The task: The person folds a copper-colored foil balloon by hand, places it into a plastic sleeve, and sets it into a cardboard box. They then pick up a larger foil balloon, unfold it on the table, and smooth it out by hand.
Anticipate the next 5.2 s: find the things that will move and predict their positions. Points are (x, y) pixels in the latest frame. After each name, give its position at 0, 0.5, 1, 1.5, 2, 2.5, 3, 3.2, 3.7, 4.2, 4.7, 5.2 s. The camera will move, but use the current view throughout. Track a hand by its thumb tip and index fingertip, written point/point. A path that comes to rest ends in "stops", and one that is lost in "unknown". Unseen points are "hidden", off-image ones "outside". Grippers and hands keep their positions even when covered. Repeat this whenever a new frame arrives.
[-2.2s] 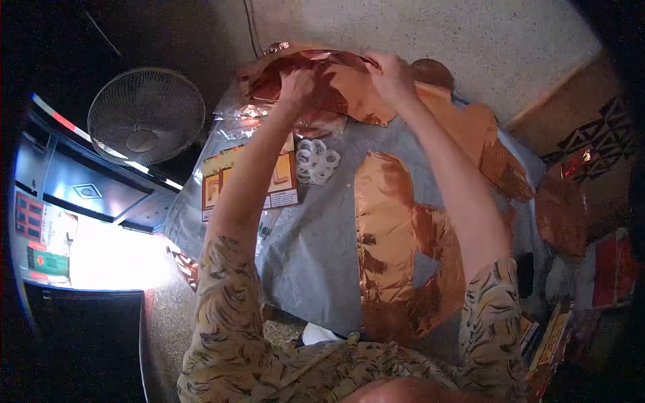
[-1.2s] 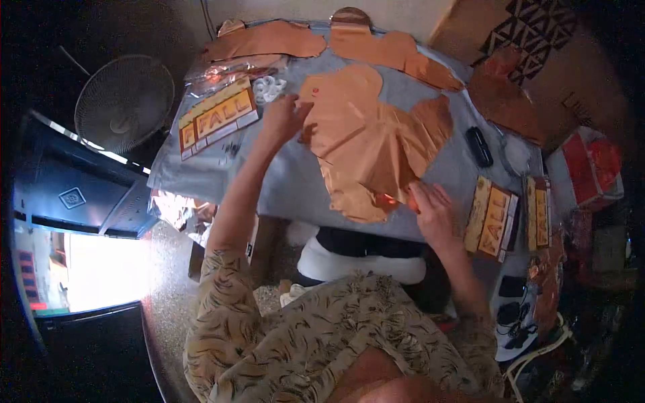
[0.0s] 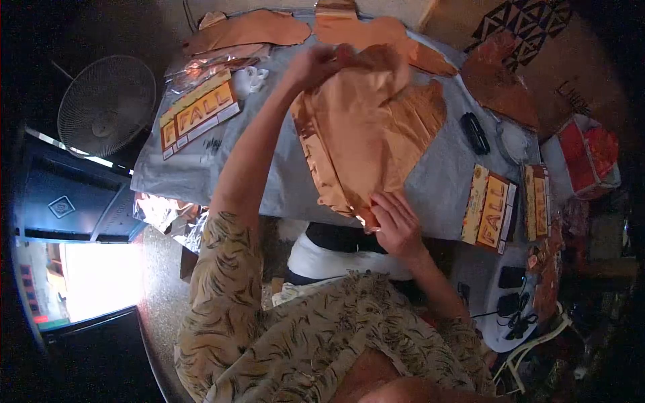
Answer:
copper foil letter F balloon: (357, 126) (364, 128) (361, 136) (364, 141) (365, 132) (365, 137) (361, 137) (360, 136) (361, 136) (363, 135) stops
left hand: (345, 65)/(333, 60) (319, 110)/(311, 86) (311, 119)/(298, 97) (335, 83)/(328, 80) (335, 81)/(321, 66) (319, 114)/(310, 93) (317, 113)/(310, 93) (316, 111)/(309, 93) (317, 113)/(312, 95) (318, 113)/(308, 92) (338, 75)/(323, 67) (351, 68)/(345, 65)
right hand: (371, 214)/(377, 207) (366, 202)/(363, 189) (354, 178)/(358, 139) (357, 160)/(366, 130) (360, 147)/(366, 118) (359, 145)/(366, 117) (354, 146)/(360, 117) unknown

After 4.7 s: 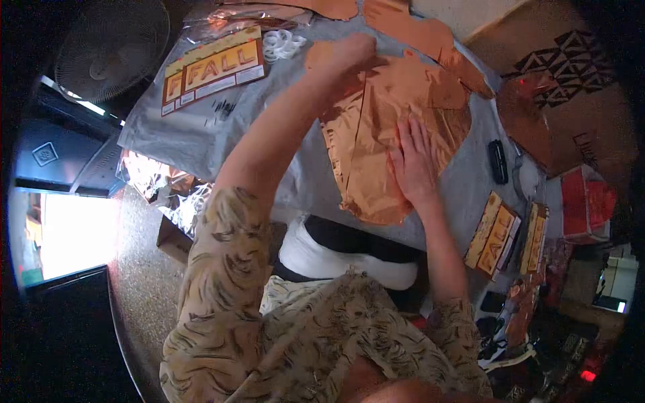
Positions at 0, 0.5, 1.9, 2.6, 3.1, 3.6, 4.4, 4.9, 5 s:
copper foil letter L balloon: (425, 38) (425, 38) (425, 38) (445, 45) (435, 39) outside hidden (503, 72) (503, 74)
left hand: (386, 65)/(370, 52) (399, 62)/(392, 56) (436, 62)/(438, 60) (448, 52)/(433, 45) (449, 34)/(437, 36) outside unknown
right hand: (393, 146)/(403, 118) (395, 144)/(405, 117) (440, 127)/(450, 100) (487, 66)/(489, 55) (453, 57)/(463, 50) (432, 43)/(439, 32) (449, 27)/(467, 10) (573, 150)/(577, 133) (571, 152)/(575, 138)

